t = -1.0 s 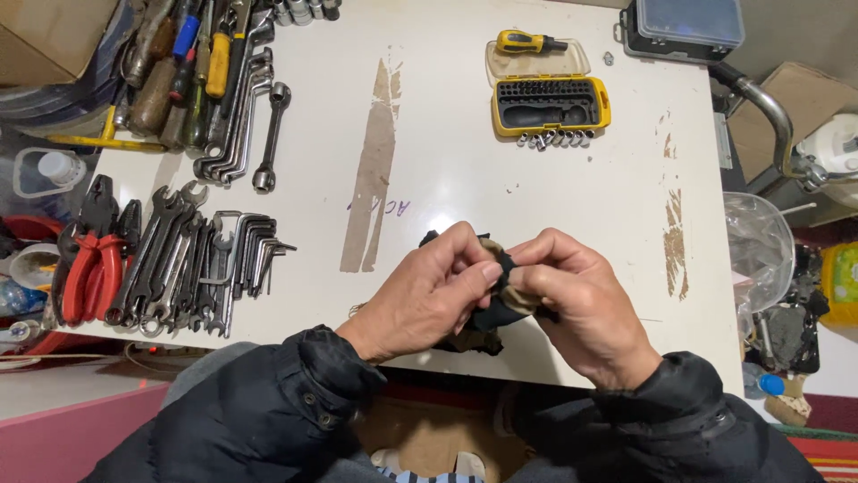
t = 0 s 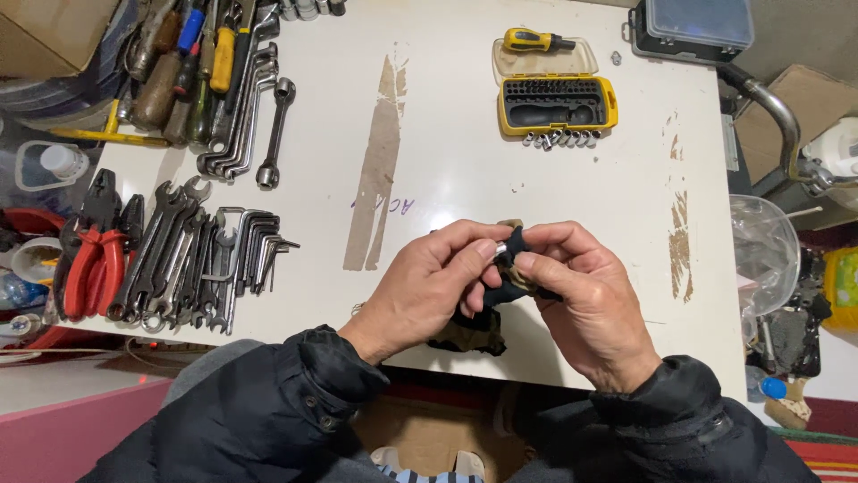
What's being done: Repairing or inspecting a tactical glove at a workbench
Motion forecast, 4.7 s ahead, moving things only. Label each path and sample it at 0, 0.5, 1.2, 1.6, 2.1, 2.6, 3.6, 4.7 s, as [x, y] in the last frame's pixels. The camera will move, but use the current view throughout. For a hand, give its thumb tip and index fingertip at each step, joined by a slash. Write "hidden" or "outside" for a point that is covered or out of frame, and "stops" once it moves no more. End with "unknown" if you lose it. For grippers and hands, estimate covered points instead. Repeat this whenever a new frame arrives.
small chrome socket: [499, 250] [479, 240] hidden hidden hidden hidden hidden hidden
left hand: [488, 246]/[513, 238] [478, 230]/[479, 227] [490, 247]/[500, 228] [490, 254]/[491, 256] [488, 263]/[494, 266] [481, 264]/[485, 269] [484, 255]/[489, 266] [490, 246]/[490, 248]
right hand: [524, 260]/[526, 242] [534, 265]/[524, 235] [515, 264]/[512, 242] [514, 267]/[509, 244] [508, 278]/[513, 262] [496, 288]/[498, 268] [506, 287]/[501, 267] [506, 273]/[505, 243]

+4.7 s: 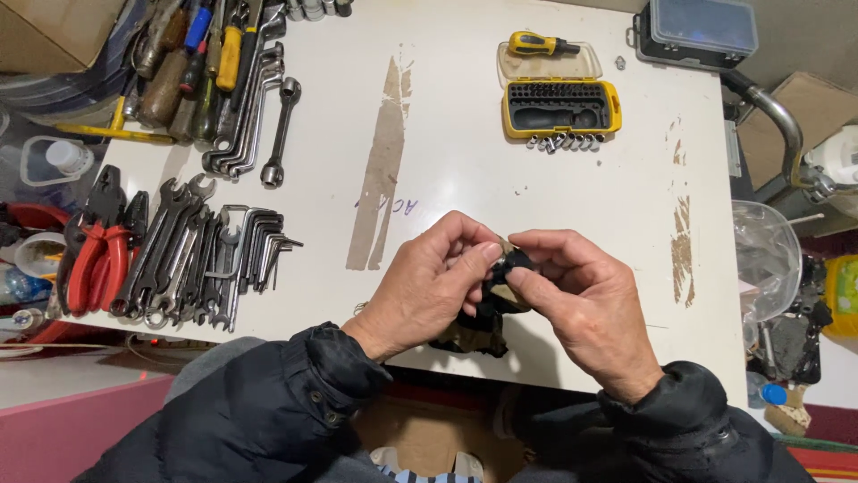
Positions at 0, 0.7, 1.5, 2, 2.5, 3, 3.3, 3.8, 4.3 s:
left hand: [494, 247]/[494, 248] [494, 257]/[497, 251] [494, 260]/[499, 264] [499, 267]/[500, 259] [494, 265]/[493, 269] [492, 250]/[493, 252] [495, 260]/[496, 258] [496, 269]/[508, 266] [492, 283]/[489, 292]
right hand: [509, 274]/[509, 243] [503, 275]/[506, 257] [512, 281]/[507, 261] [517, 284]/[514, 262] [511, 283]/[506, 269] [505, 284]/[511, 265] [515, 283]/[514, 269] [513, 290]/[515, 266] [509, 296]/[502, 292]

